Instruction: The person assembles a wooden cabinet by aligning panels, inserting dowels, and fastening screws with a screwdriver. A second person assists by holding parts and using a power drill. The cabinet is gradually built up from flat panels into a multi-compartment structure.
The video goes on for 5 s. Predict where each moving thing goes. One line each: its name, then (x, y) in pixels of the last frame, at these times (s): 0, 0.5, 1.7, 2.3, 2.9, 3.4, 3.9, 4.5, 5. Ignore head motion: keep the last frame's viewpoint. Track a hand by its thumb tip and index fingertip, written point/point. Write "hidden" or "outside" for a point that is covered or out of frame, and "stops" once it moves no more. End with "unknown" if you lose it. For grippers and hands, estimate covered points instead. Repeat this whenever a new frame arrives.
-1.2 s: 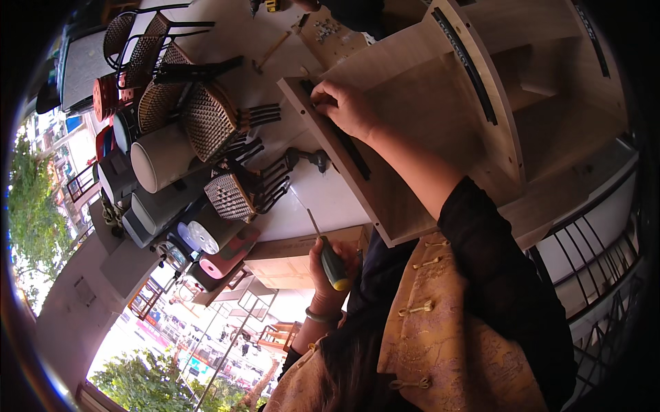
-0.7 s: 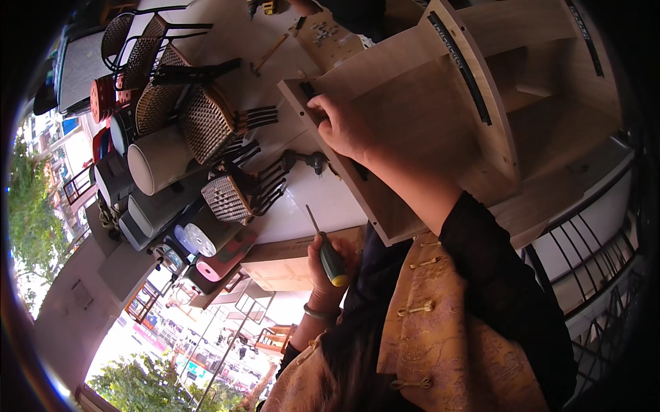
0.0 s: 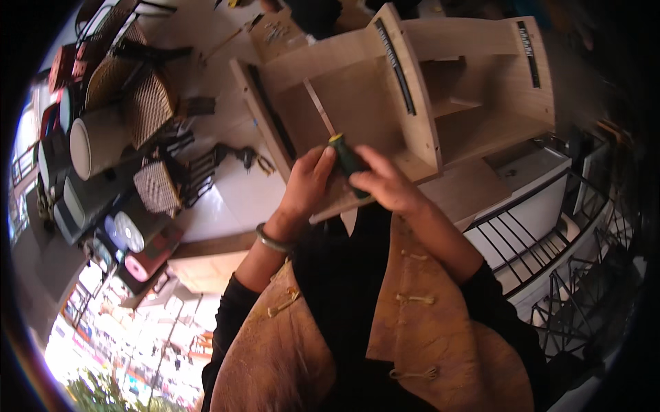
green and yellow screwdriver: (338, 142) (344, 180) (376, 163) (378, 168) (334, 254) (314, 254) (307, 258) (302, 260) (301, 258)
handful of small metal cam lock fasteners: hidden (270, 230) (331, 208) (349, 224) hidden hidden hidden hidden hidden
left hand: (328, 150)/(337, 163) (252, 220)/(267, 213) (317, 203)/(324, 190) (337, 217)/(348, 213) (313, 241)/(332, 249) (296, 239)/(313, 249) (289, 242)/(305, 252) (283, 243)/(299, 253) (283, 243)/(299, 252)
right hand: (351, 178)/(342, 156) (367, 182)/(351, 171) (399, 178)/(385, 154) (389, 183)/(386, 169) (385, 128)/(390, 126) (323, 178)/(318, 176) (308, 179)/(306, 176) (309, 186)/(301, 179) (309, 189)/(300, 179)

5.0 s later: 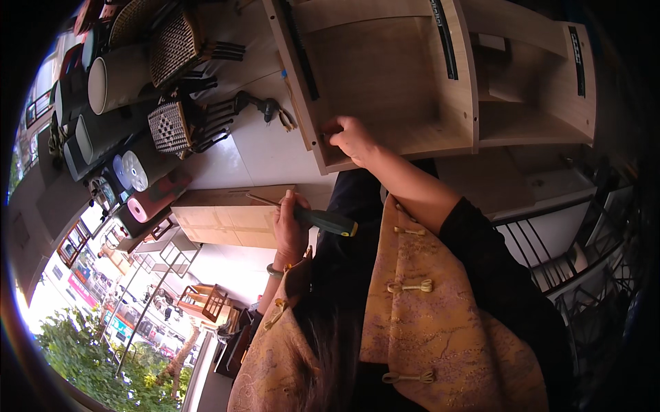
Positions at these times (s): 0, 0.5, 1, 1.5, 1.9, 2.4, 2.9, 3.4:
green and yellow screwdriver: (303, 213) (303, 212) (303, 211) (305, 208) (346, 157) (502, 94) (474, 84) (473, 82)
left hand: (286, 192)/(302, 206) (286, 192)/(302, 205) (286, 191)/(302, 203) (290, 188)/(305, 201) (340, 135)/(350, 149) (441, 110)/(455, 103) (454, 113)/(452, 104) (450, 112)/(450, 108)
right hand: (327, 140)/(319, 129) (326, 138)/(321, 130) (326, 137)/(320, 130) (323, 136)/(321, 130) (358, 182)/(359, 153) (487, 118)/(491, 111) (462, 109)/(470, 102) (463, 106)/(470, 98)

